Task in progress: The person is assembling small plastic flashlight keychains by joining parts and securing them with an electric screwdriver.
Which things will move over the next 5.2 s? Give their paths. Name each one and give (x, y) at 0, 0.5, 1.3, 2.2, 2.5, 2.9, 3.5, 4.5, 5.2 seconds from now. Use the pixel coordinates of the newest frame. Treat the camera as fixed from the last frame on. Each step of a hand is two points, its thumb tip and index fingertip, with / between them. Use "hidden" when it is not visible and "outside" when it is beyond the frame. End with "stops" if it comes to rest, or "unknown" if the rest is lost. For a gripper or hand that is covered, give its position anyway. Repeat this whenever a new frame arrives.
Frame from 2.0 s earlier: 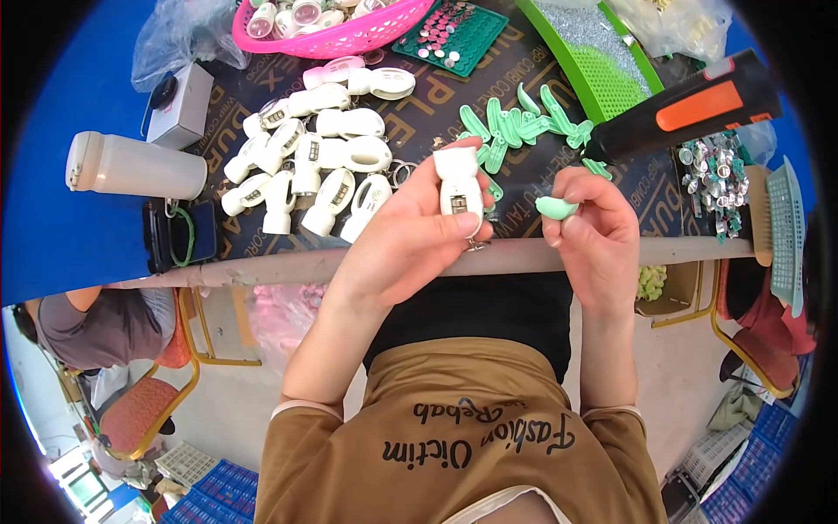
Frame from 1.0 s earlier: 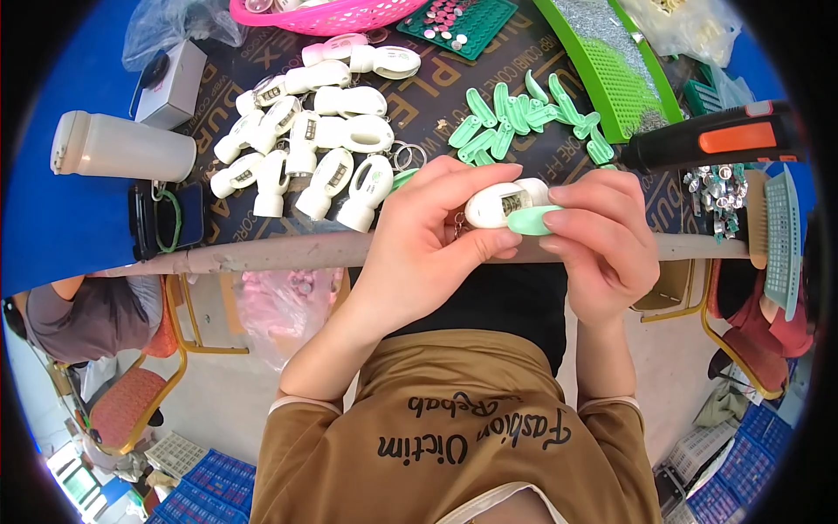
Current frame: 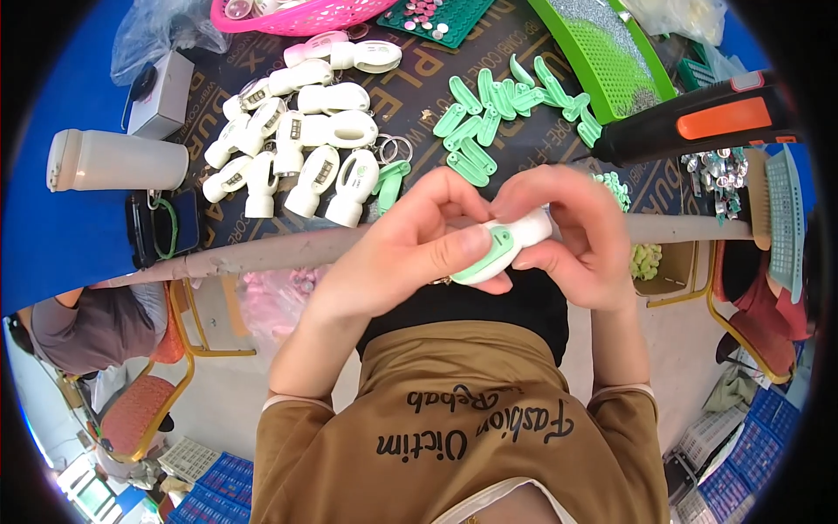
white flashlight keychain body: (504, 245) (480, 243) (536, 257) (484, 186) (472, 186) (474, 185) (473, 184) (480, 183) (626, 47)
mint green battery cover: (486, 255) (481, 271) hidden (491, 203) (476, 202) (475, 200) (473, 199) (485, 198) (640, 57)
black and orange electric screwdriver: (697, 121) (697, 121) (697, 121) (725, 157) (749, 131) (724, 67) (728, 76) (765, 135) (775, 116)
left hand: (477, 226)/(481, 190) (494, 300)/(509, 187) (520, 284)/(528, 168) (504, 213)/(492, 140) (487, 207)/(477, 140) (489, 211)/(481, 139) (485, 208)/(479, 137) (500, 212)/(487, 136) (662, 63)/(612, 30)
right hand: (516, 251)/(503, 185) (579, 224)/(631, 144) (527, 282)/(544, 202) (723, 212)/(725, 88) (766, 135)/(723, 66) (744, 61)/(698, 31) (740, 65)/(686, 31) unknown

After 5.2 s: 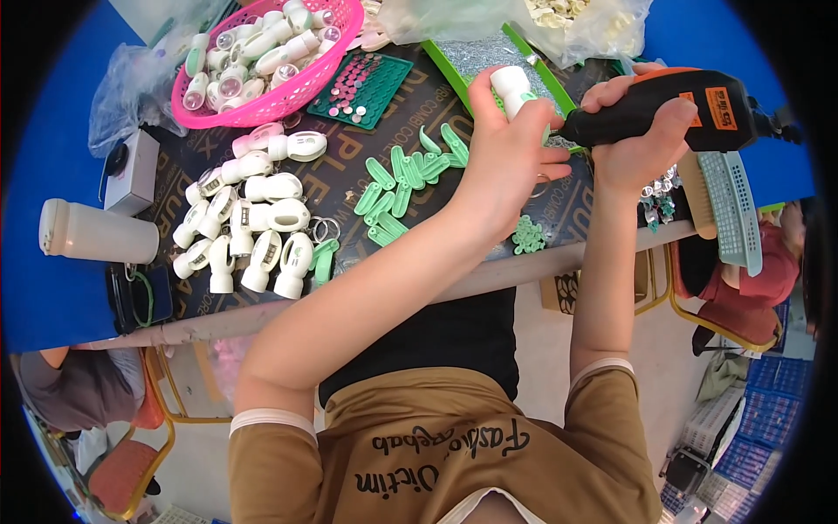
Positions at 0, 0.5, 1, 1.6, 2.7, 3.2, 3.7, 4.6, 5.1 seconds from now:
white flashlight keychain body: (516, 97) (508, 99) (399, 231) (400, 245) (429, 252) hidden hidden (428, 252) (427, 271)
mint green battery cover: (530, 102) (529, 122) (405, 245) (402, 258) (441, 264) hidden hidden (438, 262) (428, 294)
black and orange electric screwdriver: (661, 113) (690, 121) (624, 67) (614, 63) (478, 315) (420, 306) (427, 308) (413, 306) (579, 158)
left hand: (546, 104)/(506, 82) (530, 99)/(518, 96) (414, 236)/(402, 199) (414, 261)/(403, 209) (443, 278)/(424, 211) unknown
right hand: (690, 109)/(640, 63) (741, 132)/(675, 66) (633, 47)/(606, 42) (626, 42)/(598, 40) (627, 509)/(650, 336) (587, 520)/(617, 299) (596, 507)/(589, 322) (610, 484)/(572, 315) (693, 196)/(633, 104)

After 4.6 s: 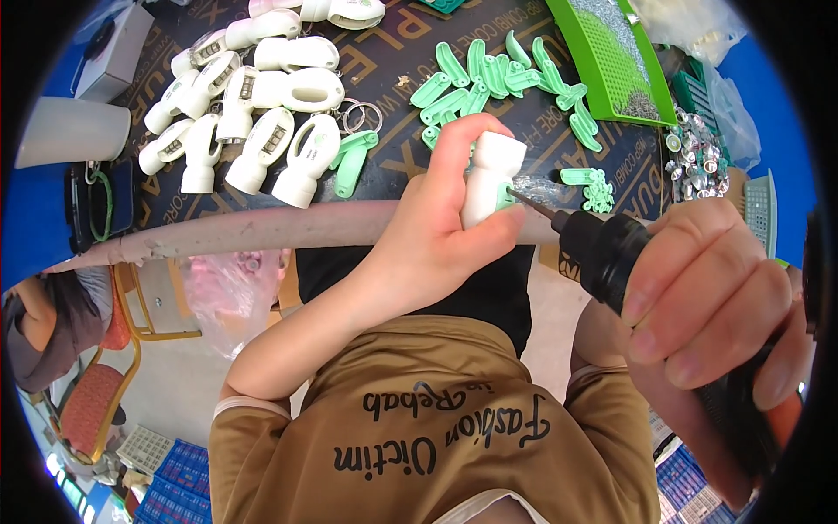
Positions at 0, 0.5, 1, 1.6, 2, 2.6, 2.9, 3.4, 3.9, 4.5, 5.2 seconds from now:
white flashlight keychain body: (492, 178) (497, 204) (510, 252) (529, 219) (526, 235) (433, 35) hidden outside outside outside hidden
mint green battery cover: (505, 195) (496, 234) (510, 282) hidden hidden hidden hidden outside outside outside hidden
black and orange electric screwdriver: (674, 308) (716, 149) (704, 118) stops
white flashlight keychain body: (344, 10) (344, 10) (344, 10) (344, 10) (344, 10) (344, 10) (344, 10) (344, 10) (348, 11) (407, 68) (462, 185)
mint green battery cover: hidden hidden hidden hidden hidden hidden hidden (453, 141) (453, 141) (519, 173) (548, 190)
left hand: (518, 220)/(500, 144) (525, 256)/(518, 135) (516, 309)/(505, 127) (476, 232)/(526, 116) (485, 228)/(523, 105) (453, 74)/(433, 3) unknown
right hand: (688, 511)/(769, 354) (777, 238)/(759, 127) (568, 272)/(529, 202) (569, 263)/(541, 177) (564, 278)/(553, 197) (535, 191)/(529, 157) (519, 195)/(509, 180) (510, 195)/(503, 184) (491, 174)/(471, 142) (524, 187)/(520, 150) (551, 211)/(541, 168)

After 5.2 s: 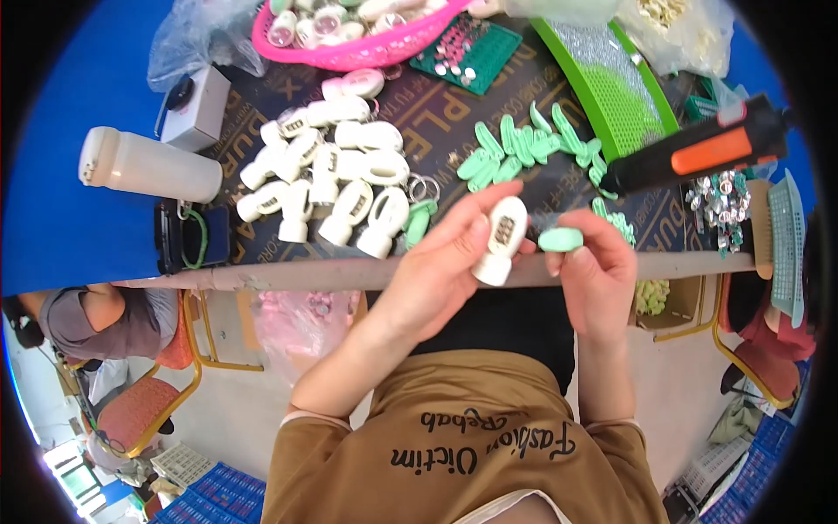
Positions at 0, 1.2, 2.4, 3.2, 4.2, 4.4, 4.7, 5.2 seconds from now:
black and orange electric screwdriver: (697, 147) (697, 147) (697, 147) (697, 147) (710, 177) (718, 188) (725, 217) (752, 208)
white flashlight keychain body: (501, 241) (523, 253) (550, 276) (545, 293) (535, 231) (528, 229) (530, 225) (522, 224)
mint green battery cover: (560, 240) (531, 262) (541, 296) (538, 313) (533, 258) (531, 254) (531, 250) (530, 242)
left hand: (485, 212)/(513, 186) (521, 276)/(519, 230) (545, 330)/(573, 243) (549, 352)/(572, 288) (553, 270)/(552, 189) (544, 267)/(538, 194) (540, 248)/(534, 188) (546, 253)/(529, 186)
right hand: (569, 255)/(560, 222) (554, 278)/(546, 256) (555, 298)/(551, 191) (567, 291)/(538, 265) (726, 212)/(741, 155) (696, 216)/(715, 146) (711, 243)/(723, 153) (765, 208)/(759, 153)

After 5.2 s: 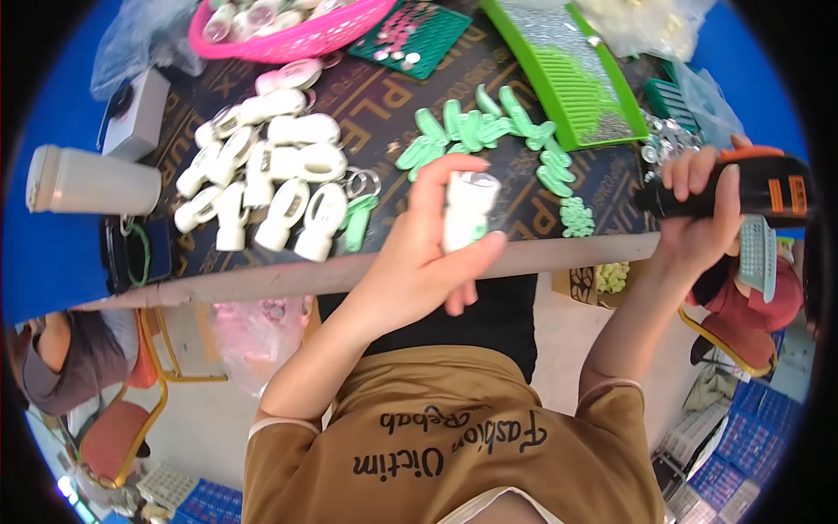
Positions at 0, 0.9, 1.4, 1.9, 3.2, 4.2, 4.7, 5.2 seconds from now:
black and orange electric screwdriver: (723, 187) (693, 89) (689, 86) (733, 233) (729, 258) (724, 270) (716, 302) (700, 314)
white flashlight keychain body: (469, 212) (434, 191) (425, 191) (430, 177) (414, 211) (411, 205) (420, 221) (432, 227)
mint green battery cover: (478, 232) (435, 205) (426, 205) (426, 206) (402, 236) (404, 227) (420, 253) (442, 267)
left hand: (497, 242)/(475, 172) (456, 198)/(449, 150) (445, 193)/(443, 152) (432, 167)/(462, 125) (361, 211)/(427, 121) (372, 198)/(425, 126) (442, 222)/(414, 121) (489, 256)/(420, 122)
right hand: (739, 188)/(731, 132) (725, 80)/(683, 56) (717, 86)/(675, 51) unknown

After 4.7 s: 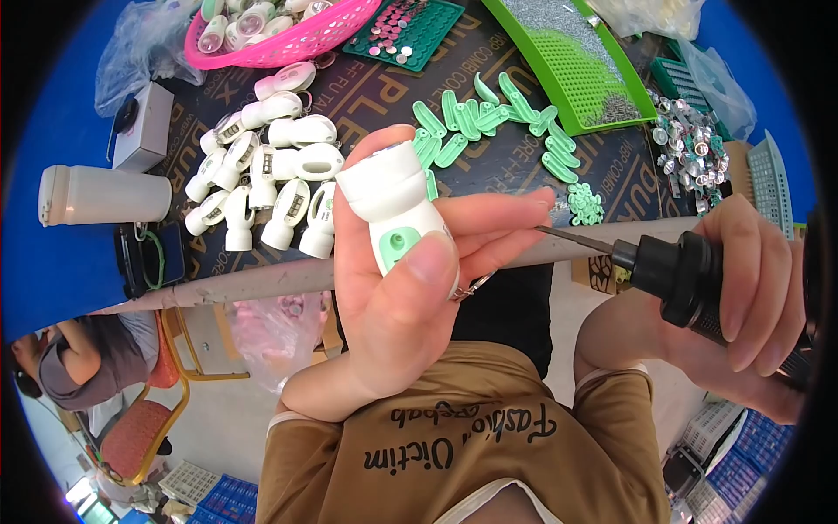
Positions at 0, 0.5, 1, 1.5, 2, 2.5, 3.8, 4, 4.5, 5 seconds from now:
black and orange electric screwdriver: (727, 295) (708, 309) (737, 271) (675, 291) (638, 293) (635, 298) (623, 297) (620, 293) (619, 284) (631, 283)
white flashlight keychain body: (398, 216) (406, 222) (456, 182) (475, 192) stops
mint green battery cover: (399, 249) (417, 263) (467, 205) (490, 207) stops
left hand: (406, 218)/(395, 116) (451, 250)/(397, 117) (469, 187)/(448, 131) (513, 216)/(476, 146) (500, 218)/(473, 141) (503, 215)/(470, 141) (506, 217)/(471, 142) (506, 214)/(468, 149) stops

